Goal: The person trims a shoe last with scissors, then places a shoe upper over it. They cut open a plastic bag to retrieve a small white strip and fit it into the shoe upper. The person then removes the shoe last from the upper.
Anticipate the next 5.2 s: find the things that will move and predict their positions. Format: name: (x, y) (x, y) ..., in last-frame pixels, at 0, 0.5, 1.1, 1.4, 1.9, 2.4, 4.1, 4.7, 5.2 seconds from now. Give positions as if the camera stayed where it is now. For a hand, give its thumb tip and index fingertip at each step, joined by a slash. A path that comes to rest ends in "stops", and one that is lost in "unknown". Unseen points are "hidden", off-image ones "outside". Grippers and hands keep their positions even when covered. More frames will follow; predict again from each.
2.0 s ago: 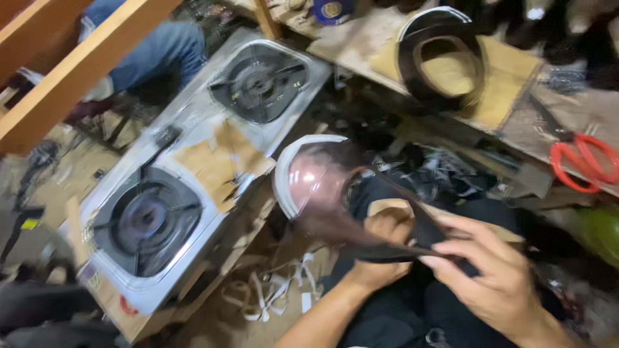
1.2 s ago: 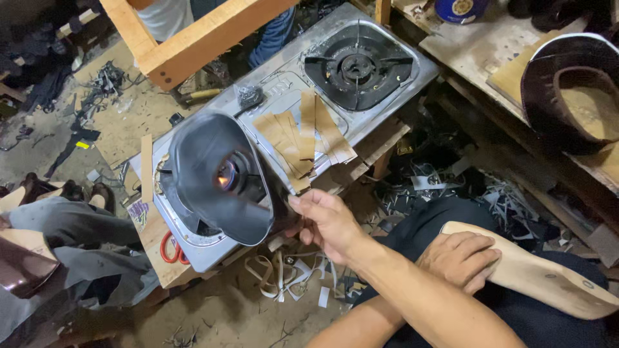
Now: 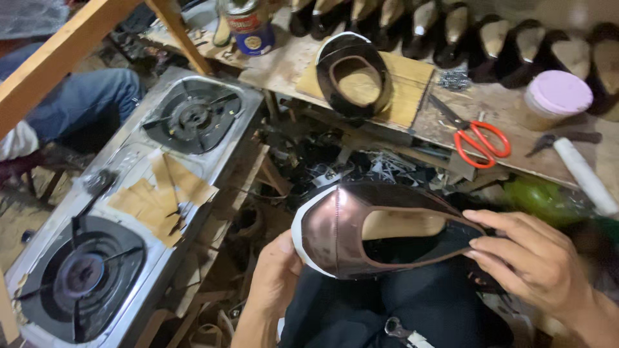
shiny brown shoe upper with white toe edge: (377, 230) (377, 227) (367, 230) (370, 227) (365, 228) (360, 229) hidden (358, 235) (355, 231)
wooden shoe last: (401, 224) (401, 224) (387, 229) (392, 226) (390, 226) (383, 228) hidden (382, 230) (389, 213)
clear plastic bag: hidden hidden hidden hidden hidden hidden hidden (426, 152) (483, 164)
left hand: (292, 237)/(315, 229) (335, 216)/(333, 220) (330, 210)/(330, 217) (331, 203)/(330, 210) (324, 200)/(324, 207) (309, 211)/(308, 212) (306, 173)/(301, 166) (315, 209)/(307, 195) (369, 139)/(368, 116)
right hand: (473, 255)/(478, 241) (470, 238)/(472, 223) (447, 186)/(448, 173) (395, 129)/(394, 100) (386, 96)/(384, 72) (406, 171)/(407, 165) (329, 117)/(324, 102) (464, 163)/(462, 152) (506, 181)/(512, 163)

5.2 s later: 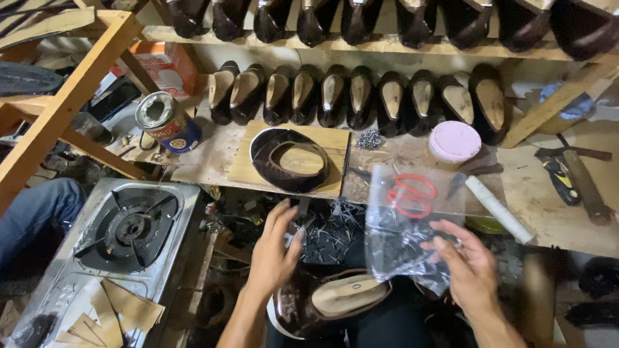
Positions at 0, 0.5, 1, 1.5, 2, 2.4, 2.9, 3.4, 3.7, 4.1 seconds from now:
dark brown shoe upper with white toe edge: (289, 159) (267, 155) (275, 161) stops
red-handled scissors: (401, 191) (401, 191) (401, 191) (394, 206) (421, 282) (400, 269) (398, 267) (397, 270) (391, 261) (388, 258)
clear plastic bag: (414, 227) (394, 162) (334, 199) (342, 199) (381, 165) (394, 186) (386, 182) (383, 182) (382, 196) (382, 194)
left hand: (299, 233)/(294, 209) (270, 174)/(267, 148) (299, 209)/(304, 190) (299, 209)/(305, 180) (347, 199)/(344, 172) (357, 212)/(359, 183) (355, 213)/(356, 183) (354, 214)/(353, 185) (360, 223)/(360, 195) (356, 225)/(349, 189)
right hand: (437, 242)/(439, 221) (422, 189)/(423, 180) (387, 203)/(385, 182) (416, 220)/(412, 197) (422, 287)/(414, 287) (406, 261)/(395, 271) (402, 258)/(394, 272) (398, 262)/(393, 275) (398, 246)/(387, 261) (394, 248)/(387, 264)

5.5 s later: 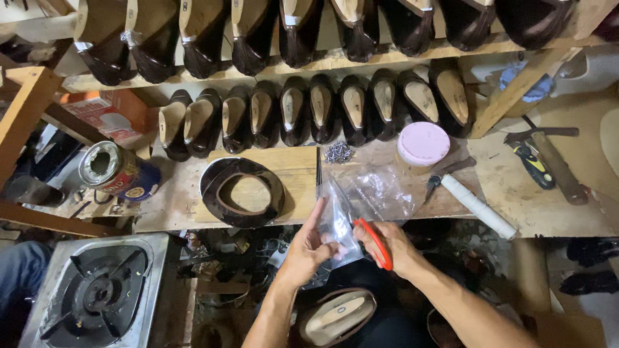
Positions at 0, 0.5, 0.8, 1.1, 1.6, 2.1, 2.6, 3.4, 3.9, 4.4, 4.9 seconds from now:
dark brown shoe upper with white toe edge: (243, 192) (243, 192) (243, 192) (243, 192) (243, 192) (243, 192) (243, 192) (265, 154) (289, 110) stops
red-handled scissors: (362, 230) (376, 219) (406, 269) (403, 303) (401, 305) (396, 303) (403, 247) (424, 243) (419, 255) (381, 214) (378, 226)
clear plastic strip: hidden (348, 241) (318, 241) (339, 257) (342, 263) (343, 267) (361, 250) (387, 262) (388, 265) (339, 241) (344, 254)
left hand: (336, 250)/(324, 198) (334, 256)/(339, 235) (306, 257)/(312, 225) (313, 282)/(339, 242) (317, 287)/(344, 246) (318, 290)/(343, 248) (330, 278)/(352, 240) (289, 218)/(298, 199) (253, 177)/(258, 167) (315, 254)/(313, 233) (322, 272)/(333, 238)
right hand: (359, 228)/(362, 243) (357, 241)/(362, 225) (404, 276)/(397, 281) (400, 318)/(407, 318) (400, 321)/(404, 321) (399, 318)/(397, 317) (391, 273)/(388, 256) (397, 269)/(401, 253) (395, 279)/(401, 260) (351, 237)/(361, 219) (353, 251)/(360, 234)

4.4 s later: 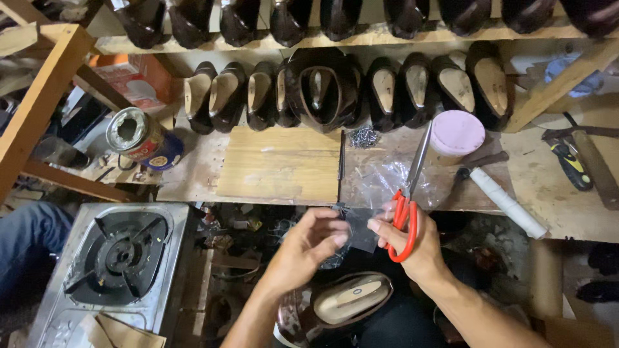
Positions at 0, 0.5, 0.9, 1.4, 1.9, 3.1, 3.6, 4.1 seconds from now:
red-handled scissors: (407, 205) (404, 217) (425, 281) (409, 302) (409, 303) (426, 235) (414, 248) (402, 243)
clear plastic strip: (362, 228) (366, 242) (324, 234) (343, 245) (343, 245) (385, 243) (377, 259) (365, 247)
left hand: (337, 239)/(336, 218) (342, 258)/(358, 225) (309, 251)/(313, 236) (320, 267)/(339, 241) (316, 272)/(337, 244) (267, 186)/(271, 175) (243, 154)/(238, 144) (347, 266)/(350, 228)
right hand: (375, 226)/(386, 208) (375, 240)/(384, 224) (427, 293)/(415, 288) (404, 318)/(404, 313) (413, 309)/(405, 312) (393, 259)/(398, 248) (388, 270)/(395, 254) (376, 265)/(384, 247)

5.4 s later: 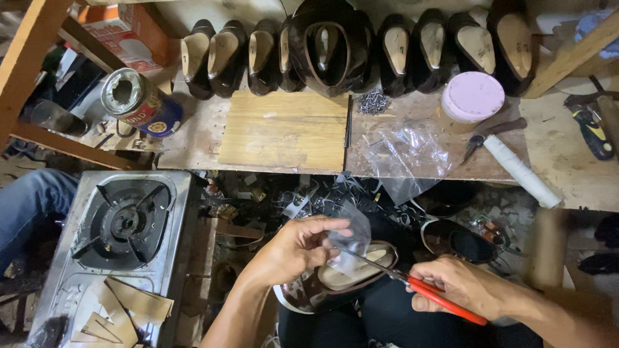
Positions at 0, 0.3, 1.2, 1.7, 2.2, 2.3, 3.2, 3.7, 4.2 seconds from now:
red-handled scissors: (414, 284) (415, 285) (408, 283) (406, 284) (403, 284) (403, 285) (443, 219) (423, 221) (424, 251)
clear plastic strip: (349, 240) (350, 242) (351, 243) (353, 244) (358, 247) (358, 244) (391, 234) (378, 225) (357, 231)
left hand: (324, 257)/(347, 223) (327, 260)/(351, 225) (328, 261)/(352, 224) (330, 266)/(355, 228) (332, 268)/(357, 221) (329, 269)/(355, 218) (256, 135)/(253, 122) (367, 241)/(362, 227) (343, 239)/(351, 229)
right hand: (417, 301)/(414, 293) (416, 305)/(410, 295) (406, 301)/(403, 290) (404, 308)/(400, 289) (401, 299)/(396, 293) (403, 308)/(399, 294) (406, 242)/(414, 227) (385, 242)/(400, 222) (415, 276)/(414, 258)

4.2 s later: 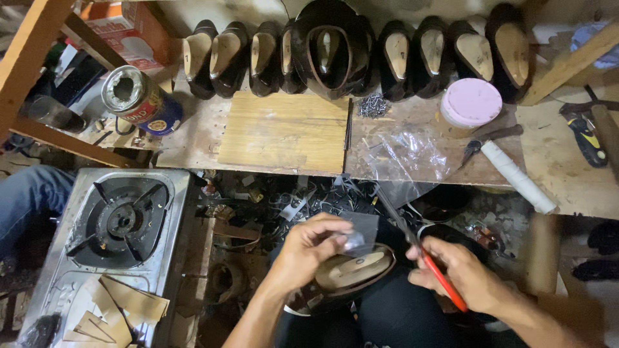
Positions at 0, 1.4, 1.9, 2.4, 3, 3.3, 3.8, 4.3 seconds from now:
red-handled scissors: (424, 254) (419, 292) (419, 293) (433, 281) (437, 228) (431, 239) (416, 234) (401, 273)
clear plastic strip: (358, 233) (365, 262) (368, 263) (372, 267) (393, 250) (389, 260) (365, 246) (337, 234)
left hand: (344, 240)/(352, 231) (348, 273)/(367, 239) (345, 278)/(363, 235) (350, 281)/(370, 239) (298, 182)/(302, 166) (259, 128)/(252, 115) (359, 246)/(352, 232) (335, 245)/(336, 232)
right hand: (415, 278)/(413, 261) (424, 315)/(416, 301) (423, 316)/(411, 302) (421, 298)/(412, 278) (408, 251)/(410, 246) (404, 260)/(410, 246) (383, 251)/(391, 237) (392, 288)/(389, 271)

